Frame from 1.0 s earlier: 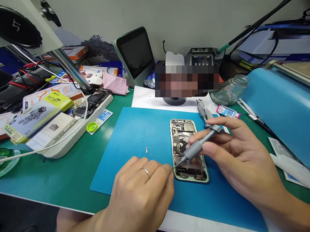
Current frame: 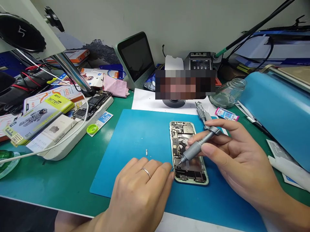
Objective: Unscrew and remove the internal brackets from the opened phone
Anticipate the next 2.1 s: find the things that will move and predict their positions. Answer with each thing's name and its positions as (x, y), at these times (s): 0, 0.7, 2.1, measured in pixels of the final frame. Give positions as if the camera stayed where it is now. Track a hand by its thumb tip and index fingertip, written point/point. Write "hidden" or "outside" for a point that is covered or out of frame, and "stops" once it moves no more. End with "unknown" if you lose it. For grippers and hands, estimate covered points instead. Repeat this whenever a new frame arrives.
gray precision screwdriver: (197, 148) (197, 147) (202, 197)
left hand: (169, 169)/(173, 166) (169, 168)/(173, 170) (178, 180)/(183, 175)
right hand: (202, 140)/(206, 125) (200, 139)/(204, 125) (203, 213)/(205, 201)

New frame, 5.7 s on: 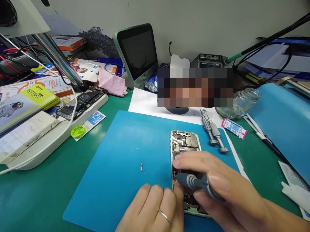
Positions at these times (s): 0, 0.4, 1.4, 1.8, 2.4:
right hand: (197, 186)/(198, 170) (193, 186)/(198, 173) (201, 194)/(192, 185) (200, 187)/(192, 177) (198, 184)/(189, 178)

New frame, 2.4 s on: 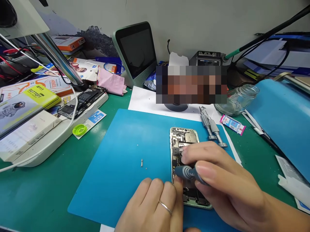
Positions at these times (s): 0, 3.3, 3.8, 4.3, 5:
gray precision screwdriver: (190, 173) (191, 169) (184, 169) (176, 178) (173, 179)
right hand: (197, 176)/(187, 169) (195, 175)/(195, 169) (195, 179)/(189, 176) (197, 193)/(180, 187) (189, 197)/(172, 185)

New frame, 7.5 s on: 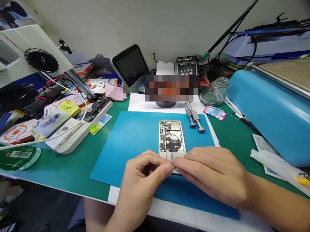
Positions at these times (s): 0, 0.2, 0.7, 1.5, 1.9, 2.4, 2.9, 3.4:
left hand: (172, 163)/(171, 172) (172, 162)/(172, 172) (152, 168)/(158, 163) (157, 176)/(159, 159) (157, 174)/(161, 159) unknown
right hand: (181, 168)/(174, 165) (182, 168)/(173, 167) (180, 158)/(175, 161) (172, 163)/(163, 159) (171, 162)/(163, 159) (171, 162)/(164, 162) (169, 161)/(164, 161) (175, 160)/(170, 160)

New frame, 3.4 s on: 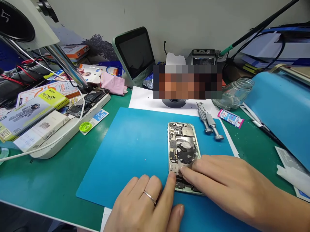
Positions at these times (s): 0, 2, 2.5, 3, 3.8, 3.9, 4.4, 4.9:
gray precision screwdriver: (191, 166) (259, 179) (240, 154) (232, 161) (216, 151) (218, 153) (166, 147) (149, 125)
left hand: (175, 199)/(174, 171) (190, 212)/(174, 173) (182, 204)/(176, 171) (181, 208)/(175, 172) (177, 214)/(177, 192) (177, 215)/(177, 194) (168, 204)/(172, 192) (166, 197)/(170, 189)
right hand: (196, 178)/(185, 175) (227, 167)/(214, 164) (224, 151)/(233, 152) (213, 160)/(220, 135) (204, 161)/(221, 130) (205, 157)/(222, 123) (155, 148)/(152, 145) (138, 131)/(140, 128)

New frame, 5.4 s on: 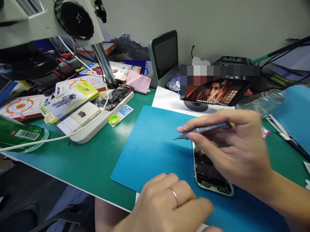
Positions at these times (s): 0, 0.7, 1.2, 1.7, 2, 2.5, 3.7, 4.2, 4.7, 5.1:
gray precision screwdriver: (202, 130) (257, 141) (251, 140) (294, 151) (294, 159) (284, 161) (266, 153) (289, 139) stops
left hand: (214, 213)/(209, 199) (236, 152)/(238, 147) (228, 150)/(235, 150) (217, 145)/(224, 145) (231, 159)/(234, 147) (232, 159)/(233, 152) (228, 151)/(228, 148) (217, 145)/(226, 139) (217, 145)/(224, 142) (215, 143)/(219, 146)
right hand: (191, 133)/(204, 125) (264, 128)/(267, 127) (257, 128)/(261, 126) (270, 147)/outside (254, 158)/outside (245, 162)/(299, 137) (243, 160)/(306, 134) (264, 144)/outside (260, 141)/outside (259, 142)/outside

